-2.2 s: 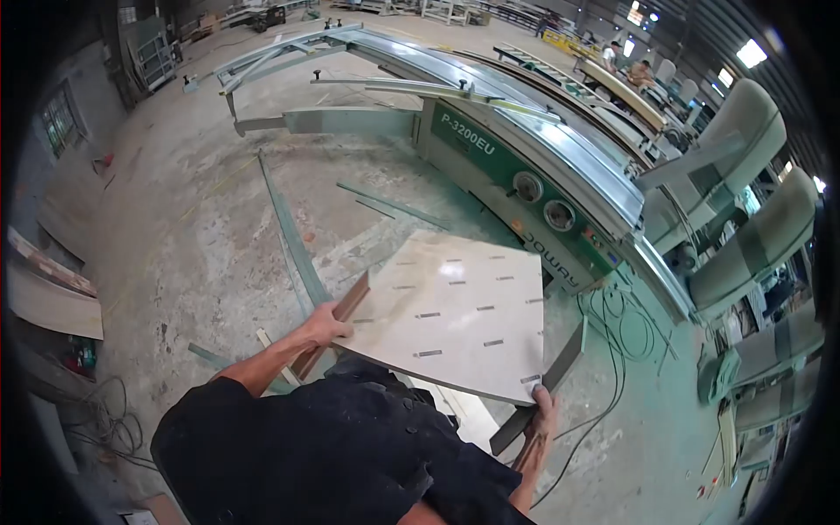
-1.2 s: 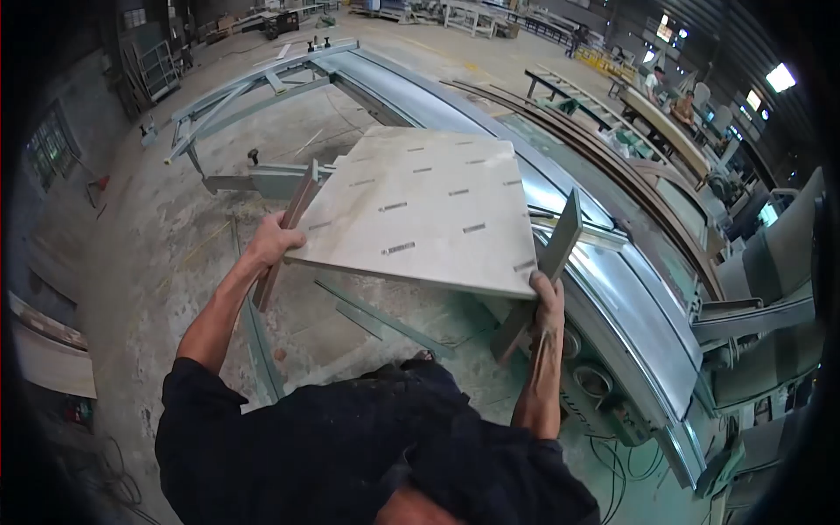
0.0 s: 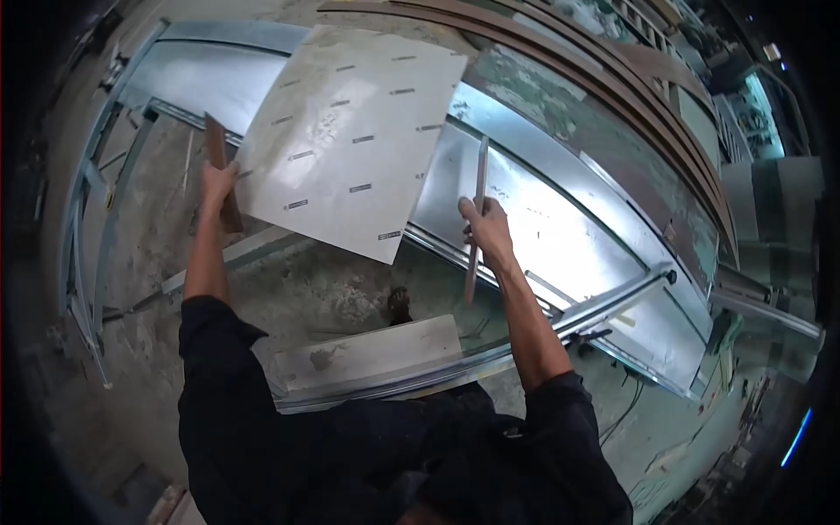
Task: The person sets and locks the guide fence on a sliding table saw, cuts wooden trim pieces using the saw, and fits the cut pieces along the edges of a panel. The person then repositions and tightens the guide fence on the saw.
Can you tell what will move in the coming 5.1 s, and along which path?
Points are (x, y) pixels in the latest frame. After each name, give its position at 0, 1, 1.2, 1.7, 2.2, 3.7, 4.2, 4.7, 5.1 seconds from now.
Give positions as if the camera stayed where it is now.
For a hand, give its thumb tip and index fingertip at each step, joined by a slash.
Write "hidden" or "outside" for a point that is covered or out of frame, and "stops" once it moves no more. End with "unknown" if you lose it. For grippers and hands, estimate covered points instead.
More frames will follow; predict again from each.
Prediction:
pale panel with printed logos: (344, 138) (495, 204) (495, 204) (495, 204) (495, 204) (495, 204) (495, 204) (371, 144) (357, 150)
mitred brown wooden trim piece: (222, 173) (520, 202) (529, 226) (529, 226) hidden (521, 198) (545, 179) (450, 182) (450, 182)
mitred brown wooden trim piece: (476, 217) hidden hidden hidden hidden hidden hidden (472, 196) (486, 198)
long aluminium guide fence: (479, 365) (479, 365) (479, 365) (555, 329) (556, 333) (616, 264) stops
left hand: (238, 166)/(223, 164) (499, 195)/(485, 170) (513, 273)/(500, 261) (517, 319)/(492, 340) (515, 320)/(493, 342) (514, 231)/(495, 208) (531, 208)/(515, 190) (352, 238)/(335, 244) (339, 253)/(334, 256)
right hand: (460, 202)/(469, 209) (623, 343)/(615, 343) (619, 335)/(610, 334) (611, 315)/(598, 317) (602, 298)/(589, 299) (657, 325)/(660, 325) (553, 200)/(535, 197) (475, 184)/(466, 186) (487, 190)/(479, 193)

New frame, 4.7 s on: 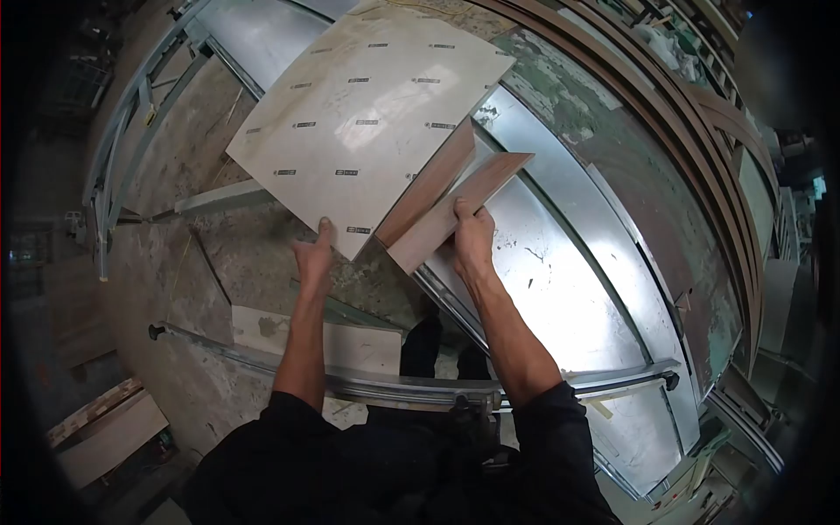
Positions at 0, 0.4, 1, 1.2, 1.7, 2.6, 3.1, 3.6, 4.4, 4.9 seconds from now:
pale panel with printed logos: (365, 125) (363, 128) (380, 99) stops
mitred brown wooden trim piece: (428, 186) (428, 186) (461, 178) (456, 85) (495, 51) (513, 72) (513, 73) (515, 74) stops
mitred brown wooden trim piece: (457, 210) (475, 217) (506, 184) (489, 155) (485, 140) (491, 135) (493, 134) (495, 136) stops
left hand: (319, 218)/(304, 219) (306, 229)/(305, 230) (440, 208)/(434, 174) (425, 115)/(429, 89) (498, 37)/(489, 34) (519, 53)/(503, 51) (518, 56)/(509, 53) (523, 60)/(508, 55) (526, 74)/(513, 65) (527, 73)/(515, 64)
right hand: (461, 197)/(455, 197) (476, 208)/(470, 208) (507, 184)/(515, 171) (493, 150)/(517, 133) (494, 136)/(524, 128) (503, 129)/(533, 127) (506, 129)/(540, 128) (507, 134)/(541, 129) (510, 134)/(541, 130) (513, 138)/(542, 131)

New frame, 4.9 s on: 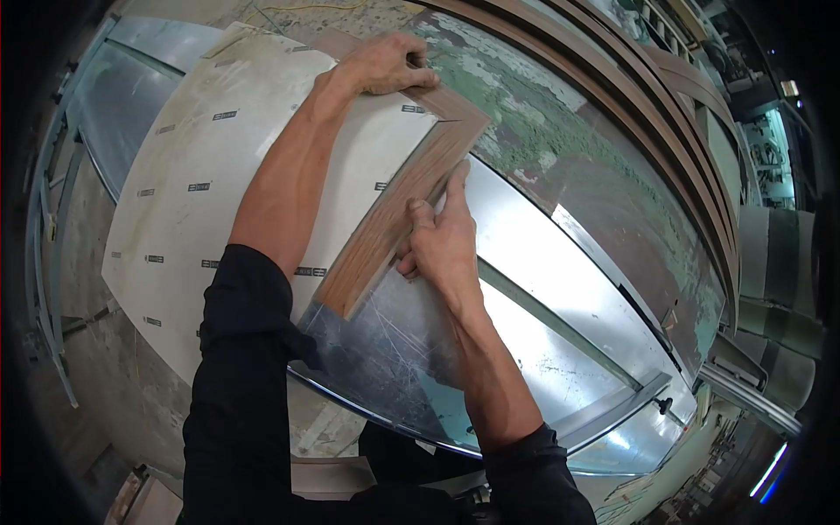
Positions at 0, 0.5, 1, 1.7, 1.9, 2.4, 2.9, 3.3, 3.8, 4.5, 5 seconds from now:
mitred brown wooden trim piece: (417, 89) (490, 131) (503, 242) (521, 273) (521, 273) hidden hidden hidden hidden hidden hidden
mitred brown wooden trim piece: (398, 217) (477, 294) (493, 445) stops
long aluminium guide fence: (597, 427) (597, 427) (597, 427) (530, 460) (532, 461) (482, 463) (498, 474) (482, 460) (491, 467) (491, 465) (500, 476)
left hand: (431, 79)/(411, 68) (532, 123)/(496, 102) (520, 238)/(500, 203) (485, 496)/(488, 459) (479, 498)/(491, 459) (417, 516)/(414, 505) (368, 508)/(389, 474) (330, 481)/(347, 458) (333, 490)/(335, 466) (332, 486)/(333, 463) unknown
right hand: (421, 204)/(466, 172) (470, 296)/(488, 241) (535, 402)/(553, 365) (610, 439)/(607, 431) (615, 436)/(620, 421) (594, 451)/(595, 440) (515, 486)/(513, 479) (514, 502)/(510, 497) stops

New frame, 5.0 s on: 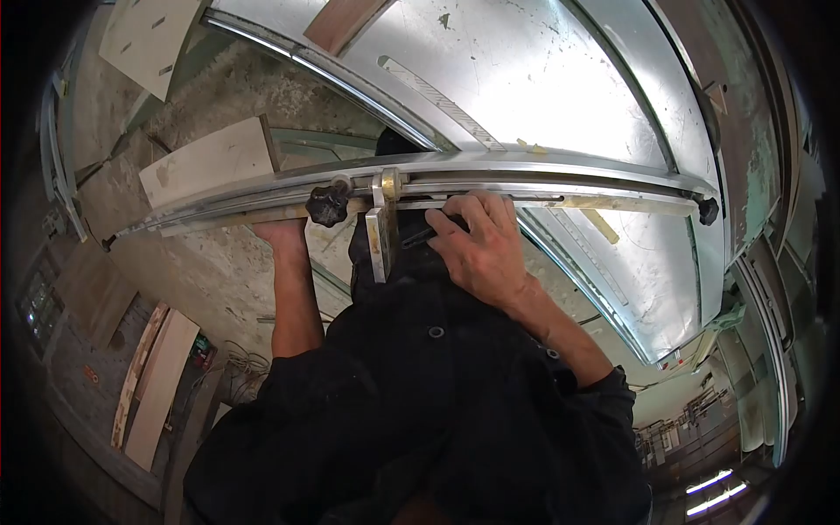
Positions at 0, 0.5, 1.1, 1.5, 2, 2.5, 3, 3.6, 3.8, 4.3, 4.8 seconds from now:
right hand: (443, 243)/(432, 217) (438, 238)/(443, 206) (413, 200)/(464, 155) (419, 191)/(470, 153) (424, 187)/(472, 153) (428, 184)/(475, 157) (433, 179)/(477, 168) (436, 241)/(450, 228) (425, 254)/(431, 225) (415, 250)/(412, 226) (412, 248)/(410, 223)

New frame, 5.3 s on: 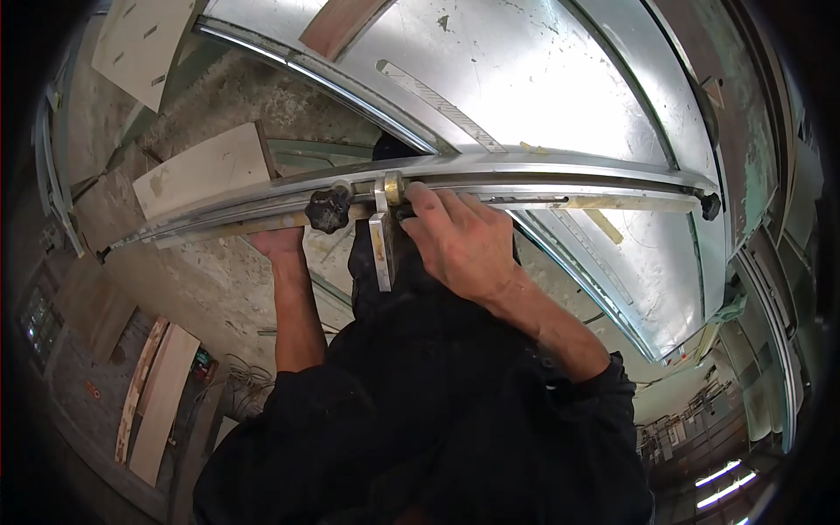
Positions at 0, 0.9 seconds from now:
long aluminium guide fence: (420, 180) (369, 197)
left hand: (239, 212)/(252, 185) (382, 273)/(334, 240)

